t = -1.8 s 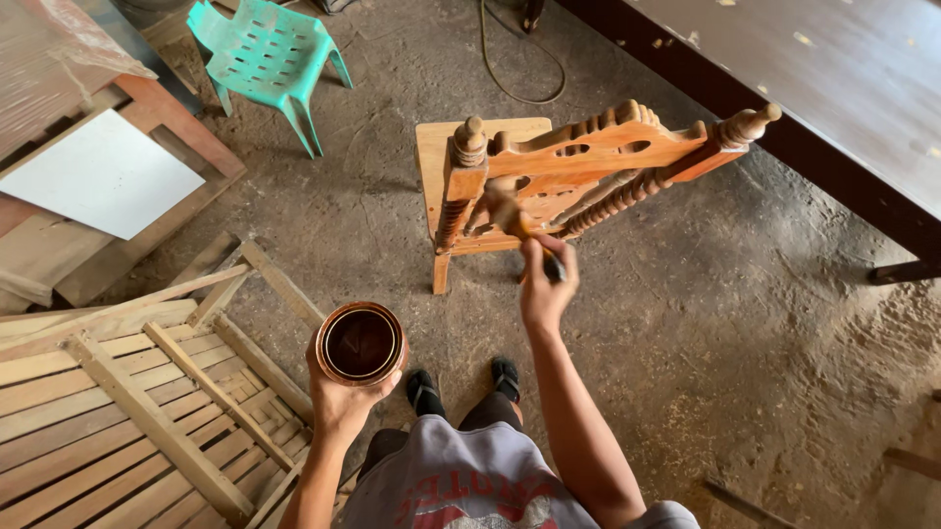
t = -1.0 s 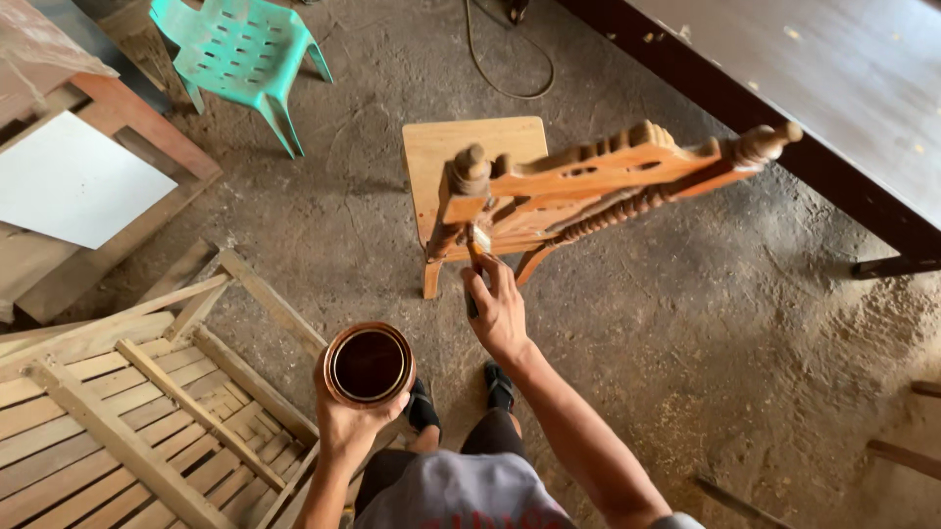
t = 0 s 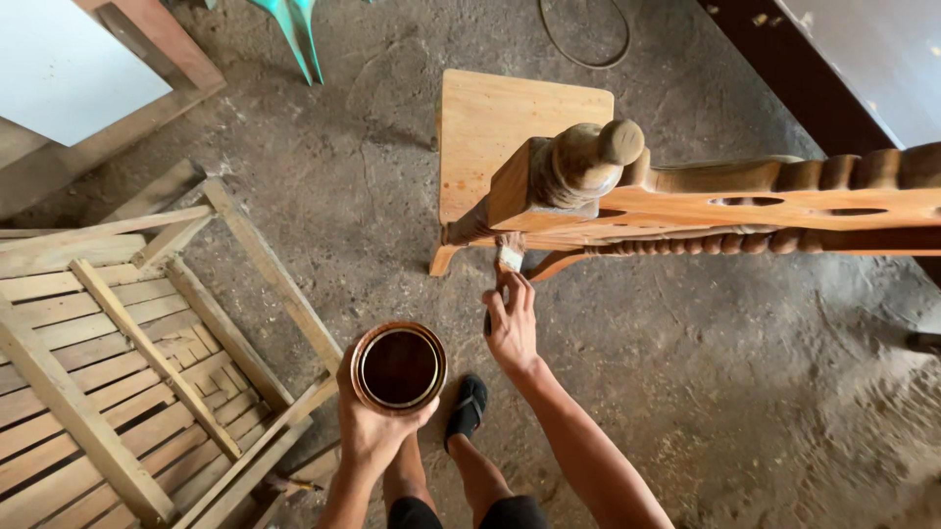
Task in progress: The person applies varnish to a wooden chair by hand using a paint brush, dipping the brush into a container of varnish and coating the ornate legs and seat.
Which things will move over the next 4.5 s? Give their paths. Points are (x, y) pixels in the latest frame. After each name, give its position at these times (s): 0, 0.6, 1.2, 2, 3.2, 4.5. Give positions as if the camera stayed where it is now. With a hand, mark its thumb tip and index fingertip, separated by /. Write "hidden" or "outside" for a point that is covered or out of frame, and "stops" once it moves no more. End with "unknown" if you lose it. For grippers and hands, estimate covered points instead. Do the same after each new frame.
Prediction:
open tin can of varnish: (398, 369) (446, 379) (478, 380) (571, 388) (510, 361) (686, 392)
paint brush with yellow and black handle: (504, 276) (491, 266) (519, 273) (514, 279) (511, 248) (565, 256)
left hand: (435, 395)/(372, 337) (453, 408)/(388, 353) (459, 413)/(394, 353) (487, 413)/(428, 355) (460, 399)/(419, 350) (512, 414)/(463, 351)
right hand: (493, 305)/(487, 294) (486, 296)/(477, 280) (525, 278)/(530, 276) (520, 284)/(526, 282) (508, 250)/(514, 250) (588, 272)/(584, 269)

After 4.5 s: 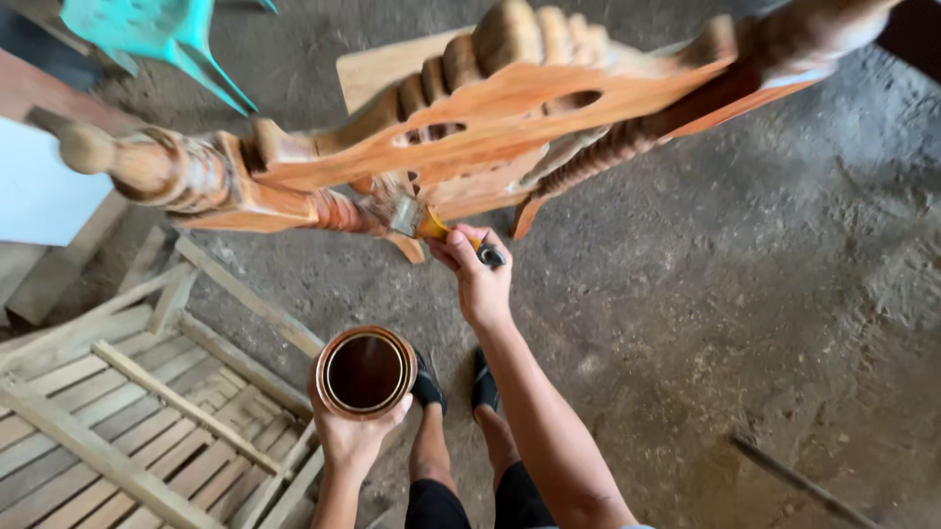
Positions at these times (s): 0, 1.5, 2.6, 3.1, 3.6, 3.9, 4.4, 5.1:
open tin can of varnish: (365, 372) (290, 381) (471, 272) (462, 288) stops
paint brush with yellow and black handle: (432, 228) (493, 318) (496, 264) (418, 340) (448, 305) (483, 277) (497, 267) (487, 267)
left hand: (408, 398)/(341, 349) (372, 387)/(303, 326) (482, 282)/(460, 261) (385, 406)/(385, 408) (394, 378)/(395, 381) (392, 365)/(394, 369) (398, 371)/(399, 376) (385, 392)/(386, 399)
right hand: (459, 237)/(460, 234) (524, 313)/(521, 311) (504, 262)/(506, 256) (435, 344)/(429, 338) (461, 309)/(458, 301) (491, 270)/(491, 263) (503, 265)/(505, 257) (504, 266)/(503, 248)

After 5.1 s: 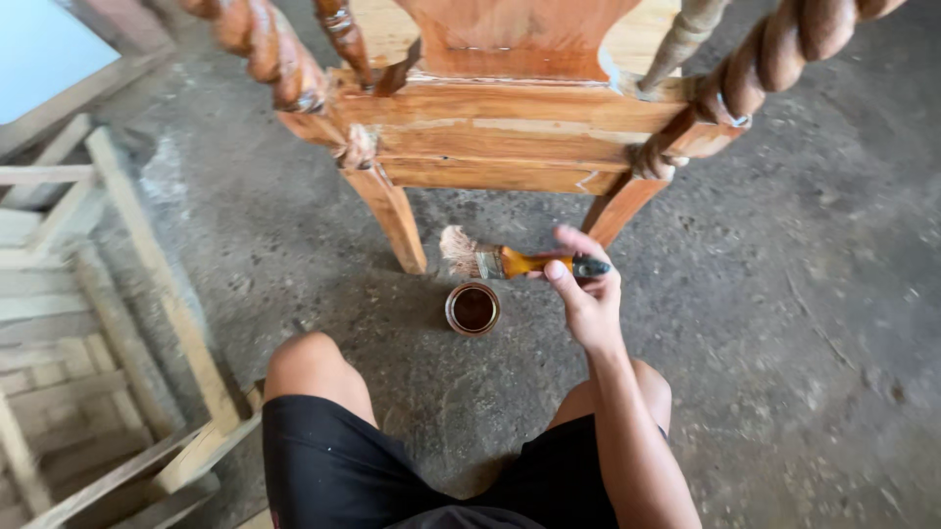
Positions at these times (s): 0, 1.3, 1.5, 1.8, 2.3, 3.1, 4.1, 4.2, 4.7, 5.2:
open tin can of varnish: (472, 309) (476, 318) (477, 317) (482, 305) (459, 285) (452, 308) (458, 316) (460, 316) (463, 309) (448, 296)
paint brush with yellow and black handle: (516, 263) (545, 269) (559, 282) (566, 307) (544, 314) (442, 323) (440, 313) (445, 309) (468, 303) (475, 308)
left hand: (262, 447)/(260, 463) (490, 347)/(449, 317) (496, 343)/(455, 303) (494, 328)/(459, 291) (465, 319)/(445, 267) (458, 341)/(425, 270) (466, 349)/(432, 275) (465, 349)/(433, 275) (466, 343)/(433, 270) (459, 335)/(440, 270)
right hand: (550, 268)/(555, 240) (570, 269)/(570, 262) (584, 285)/(585, 277) (594, 308)/(594, 300) (560, 325)/(569, 308) (461, 362)/(444, 341) (452, 337)/(449, 317) (455, 315)/(459, 299) (477, 286)/(487, 281) (487, 303)/(493, 290)

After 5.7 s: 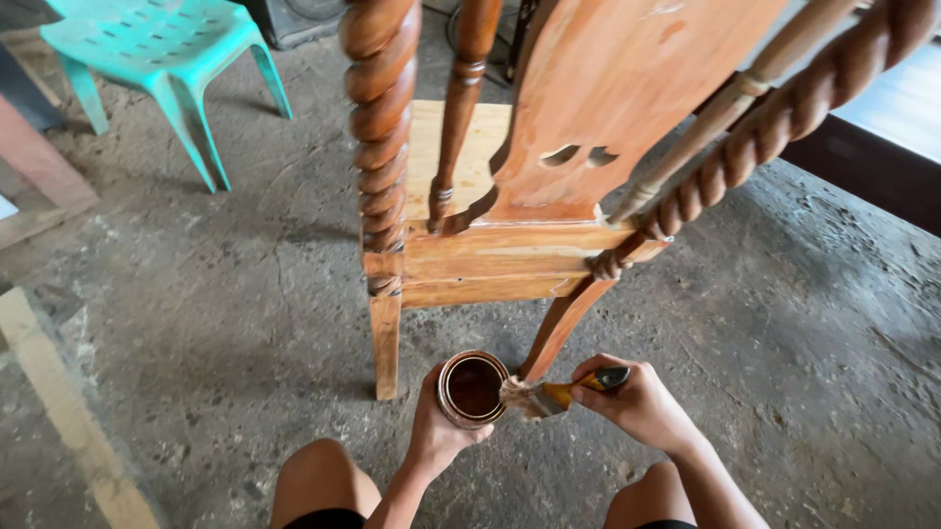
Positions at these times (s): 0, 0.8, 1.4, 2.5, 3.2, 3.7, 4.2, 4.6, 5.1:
open tin can of varnish: (472, 389) (472, 392) (471, 396) (404, 398) (389, 395) (394, 397) (399, 395) (405, 398) (413, 383)
paint brush with yellow and black handle: (560, 392) (556, 409) (561, 416) (429, 340) (447, 300) (436, 305) (442, 304) (443, 325) (434, 322)
left hand: (497, 427)/(457, 362) (495, 428)/(457, 366) (491, 432)/(452, 372) (440, 416)/(378, 375) (434, 423)/(367, 384) (432, 424)/(369, 386) (436, 423)/(369, 385) (440, 419)/(371, 381) (449, 418)/(379, 378)
right hand: (574, 393)/(576, 383) (586, 409)/(579, 400) (588, 423)/(583, 410) (446, 369)/(444, 350) (486, 303)/(482, 299) (471, 301)/(463, 301) (483, 303)/(469, 302) (485, 321)/(475, 322) (449, 375)/(444, 352)

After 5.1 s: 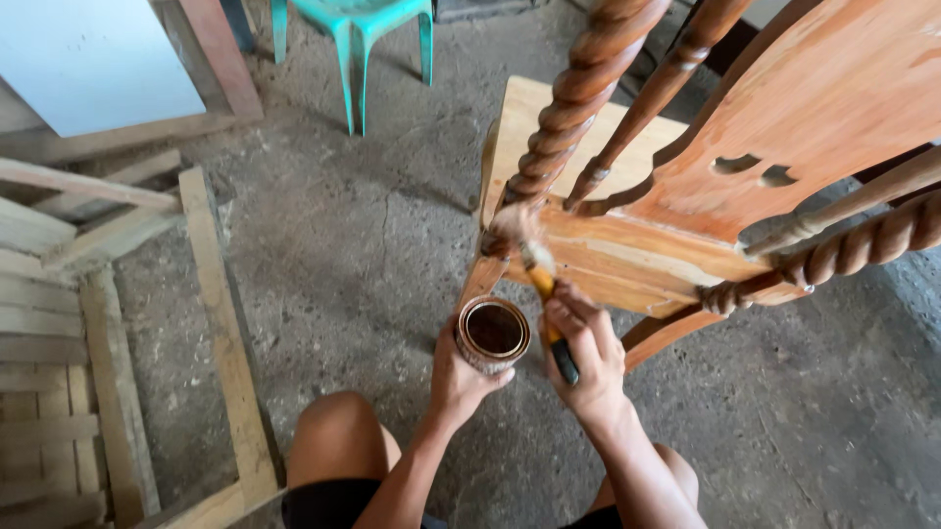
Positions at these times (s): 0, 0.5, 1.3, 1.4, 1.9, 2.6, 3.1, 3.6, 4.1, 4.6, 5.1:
open tin can of varnish: (491, 334) (494, 334) (493, 338) (506, 343) (572, 377) (583, 391) (587, 388) (598, 384) (597, 391) stops
paint brush with yellow and black handle: (541, 281) (450, 271) (550, 303) (615, 327) (724, 336) (781, 369) (805, 381) (808, 399) (771, 346) (716, 352) (751, 375)
left hand: (513, 376)/(463, 319) (500, 370)/(475, 327) (516, 374)/(481, 319) (523, 381)/(490, 321) (577, 422)/(557, 346) (589, 435)/(577, 356) (594, 435)/(581, 355) (603, 433)/(592, 355) (601, 439)/(585, 357) stops
right hand: (537, 333)/(544, 309) (423, 308)/(423, 282) (543, 350)/(550, 329) (598, 360)/(609, 342) (683, 370)/(693, 335) (764, 389)/(782, 388) (770, 403)/(791, 401) (791, 417)/(810, 416) (733, 374)/(758, 368) (682, 380)/(701, 353) (782, 400)/(776, 392)

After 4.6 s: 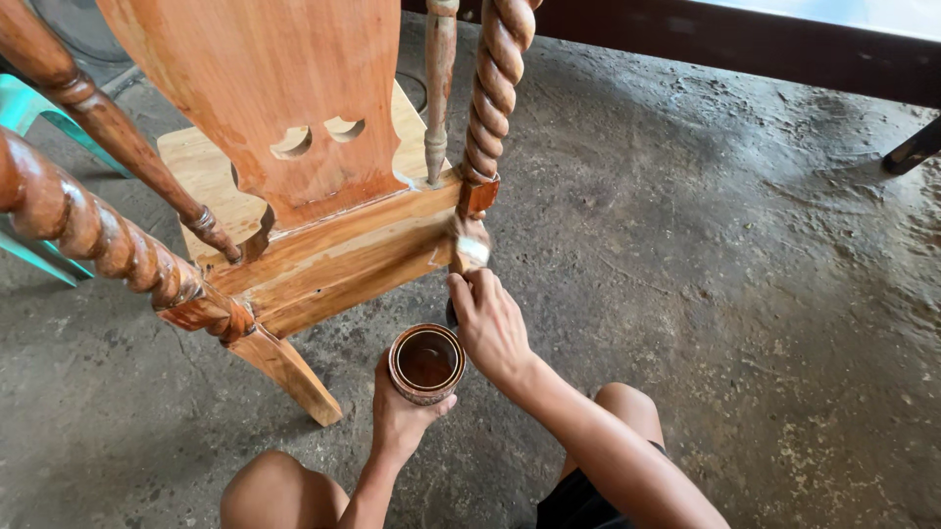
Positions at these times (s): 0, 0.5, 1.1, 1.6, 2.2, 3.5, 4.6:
open tin can of varnish: (426, 363) (427, 366) (431, 372) (426, 377) (425, 373) (404, 361) (400, 407)
paint brush with yellow and black handle: (466, 266) (509, 258) (522, 242) (532, 235) (556, 231) (515, 331) (481, 377)
left hand: (455, 399)/(399, 344) (457, 399)/(401, 345) (461, 400)/(402, 349) (458, 402)/(405, 351) (455, 404)/(403, 354) (444, 386)/(400, 337) (434, 426)/(383, 388)
right hand: (463, 306)/(454, 276) (538, 260)/(534, 257) (551, 247)/(542, 249) (555, 235)/(546, 239) (562, 236)/(550, 243) (533, 330)/(530, 325) (499, 363)/(494, 353)

